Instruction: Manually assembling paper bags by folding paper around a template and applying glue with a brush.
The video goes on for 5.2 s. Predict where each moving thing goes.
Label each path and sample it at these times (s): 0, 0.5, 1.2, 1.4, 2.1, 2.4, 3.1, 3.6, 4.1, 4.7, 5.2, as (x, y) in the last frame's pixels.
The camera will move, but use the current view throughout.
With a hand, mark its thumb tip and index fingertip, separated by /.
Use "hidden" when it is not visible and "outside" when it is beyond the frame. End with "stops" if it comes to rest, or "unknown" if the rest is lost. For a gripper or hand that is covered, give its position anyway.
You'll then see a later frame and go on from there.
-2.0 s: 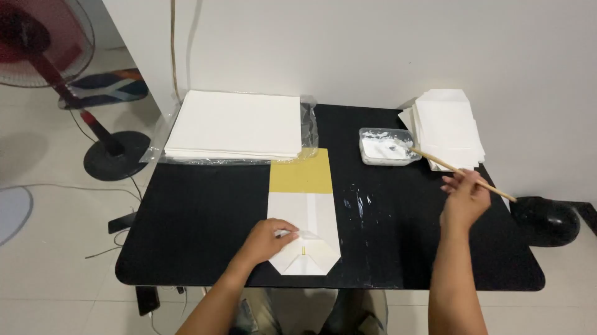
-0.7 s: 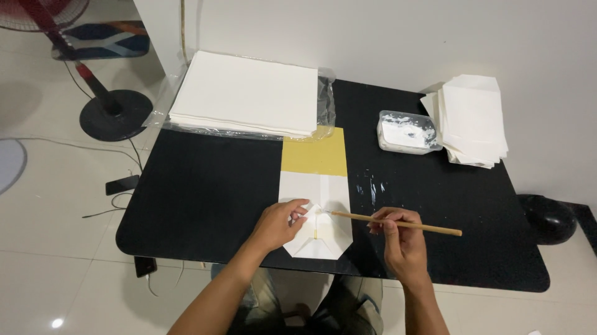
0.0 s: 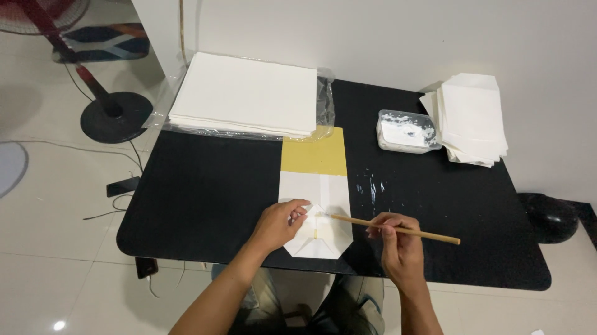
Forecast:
wooden glue brush: (384, 227) (396, 234) (388, 244) (390, 245) (399, 247) (396, 243) (403, 242) (391, 236) (375, 234) (378, 244) (394, 248)
left hand: (303, 217)/(309, 204) (307, 211)/(309, 203) (309, 209)/(309, 210) (309, 209)/(308, 211) (308, 209)/(309, 211) (309, 209)/(308, 211) (308, 209)/(309, 210) (300, 226)/(309, 192) (302, 230)/(302, 181) stops
right hand: (387, 229)/(387, 224) (402, 236)/(402, 232) (390, 244)/(390, 241) (391, 244)/(390, 243) (401, 245)/(398, 244) (399, 243)/(397, 240) (407, 241)/(405, 239) (396, 233)/(396, 237) (383, 230)/(382, 233) (379, 240)/(380, 242) (393, 242)/(388, 248)

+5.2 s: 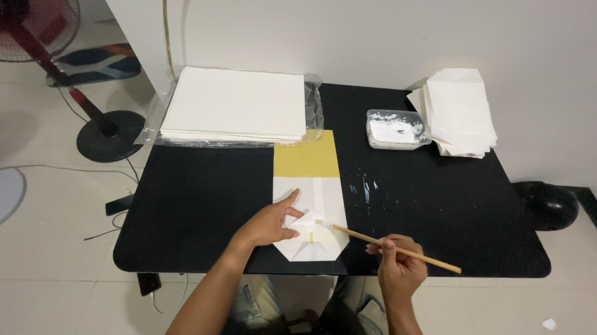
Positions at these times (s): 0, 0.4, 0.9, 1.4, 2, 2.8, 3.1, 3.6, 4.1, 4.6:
wooden glue brush: (388, 246) (375, 243) (381, 246) (383, 247) (382, 244) (389, 248) (392, 251) (381, 245) (384, 241) (421, 147)
right hand: (387, 240)/(383, 246) (376, 240)/(377, 244) (384, 241)/(384, 245) (388, 242)/(388, 244) (387, 240)/(386, 243) (391, 241)/(390, 248) (396, 245)/(396, 251) (385, 240)/(384, 245) (385, 236)/(386, 240) (420, 147)/(421, 147)

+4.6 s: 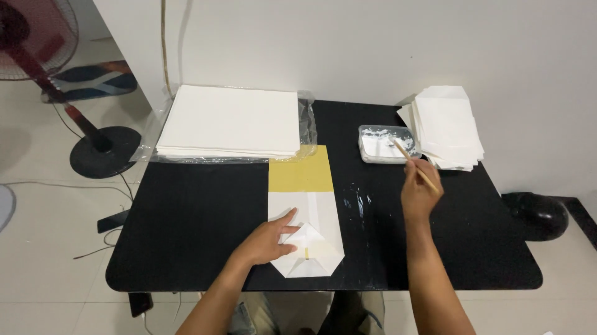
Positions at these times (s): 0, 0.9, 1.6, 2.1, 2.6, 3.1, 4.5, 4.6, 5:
wooden glue brush: (411, 162) (403, 166) (403, 166) (403, 166) (403, 166) (403, 166) (394, 243) (389, 249) (380, 252)
left hand: (292, 250)/(295, 210) (295, 249)/(294, 206) (290, 253)/(304, 240) (301, 279)/(311, 246) (300, 278)/(304, 262) (302, 253)/(305, 253) (306, 292)/(301, 249) (308, 291)/(299, 243) (309, 294)/(302, 247)
right hand: (411, 162)/(411, 162) (323, 249)/(322, 226) (327, 256)/(309, 250) (326, 269)/(307, 249) (315, 291)/(305, 256) (325, 243)/(326, 230) (432, 221)/(424, 226) (427, 228)/(419, 229) (411, 230)/(407, 231)

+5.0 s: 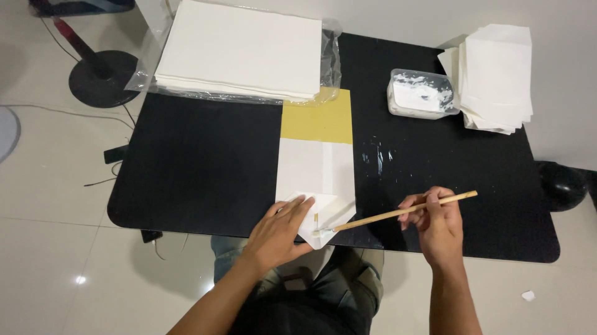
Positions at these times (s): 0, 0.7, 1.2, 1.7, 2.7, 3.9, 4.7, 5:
wooden glue brush: (396, 213) (394, 211) (407, 209) (390, 226) (382, 222) (401, 225) (407, 227) (409, 226)
right hand: (435, 194)/(429, 193) (432, 194)/(428, 190) (451, 193)/(443, 189) (405, 217)/(408, 219) (423, 203)/(414, 207) (440, 207)/(432, 213) (444, 211)/(435, 215) (446, 209)/(439, 212)

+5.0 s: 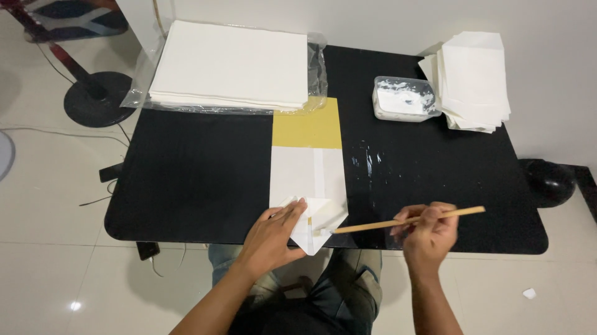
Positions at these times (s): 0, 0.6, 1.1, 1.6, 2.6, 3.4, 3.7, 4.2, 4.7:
wooden glue brush: (398, 222) (383, 226) (395, 226) (409, 232) (393, 234) (458, 109) (458, 107) (448, 148) (391, 232)
right hand: (432, 205)/(427, 208) (416, 211)/(412, 214) (435, 209)/(426, 214) (446, 214)/(438, 219) (433, 215)/(425, 222) (476, 108)/(466, 107) (476, 104)/(461, 105) (496, 151)/(482, 154) (425, 222)/(423, 222)

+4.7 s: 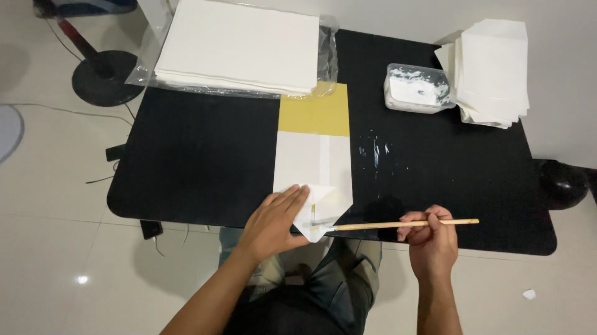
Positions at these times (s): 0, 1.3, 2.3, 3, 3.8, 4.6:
wooden glue brush: (395, 224) (391, 215) (392, 220) (407, 226) (407, 219) (391, 211)
right hand: (430, 215)/(428, 215) (419, 202)/(422, 199) (420, 205)/(422, 203) (436, 215)/(442, 210) (435, 202)/(437, 202) (420, 194)/(422, 191)

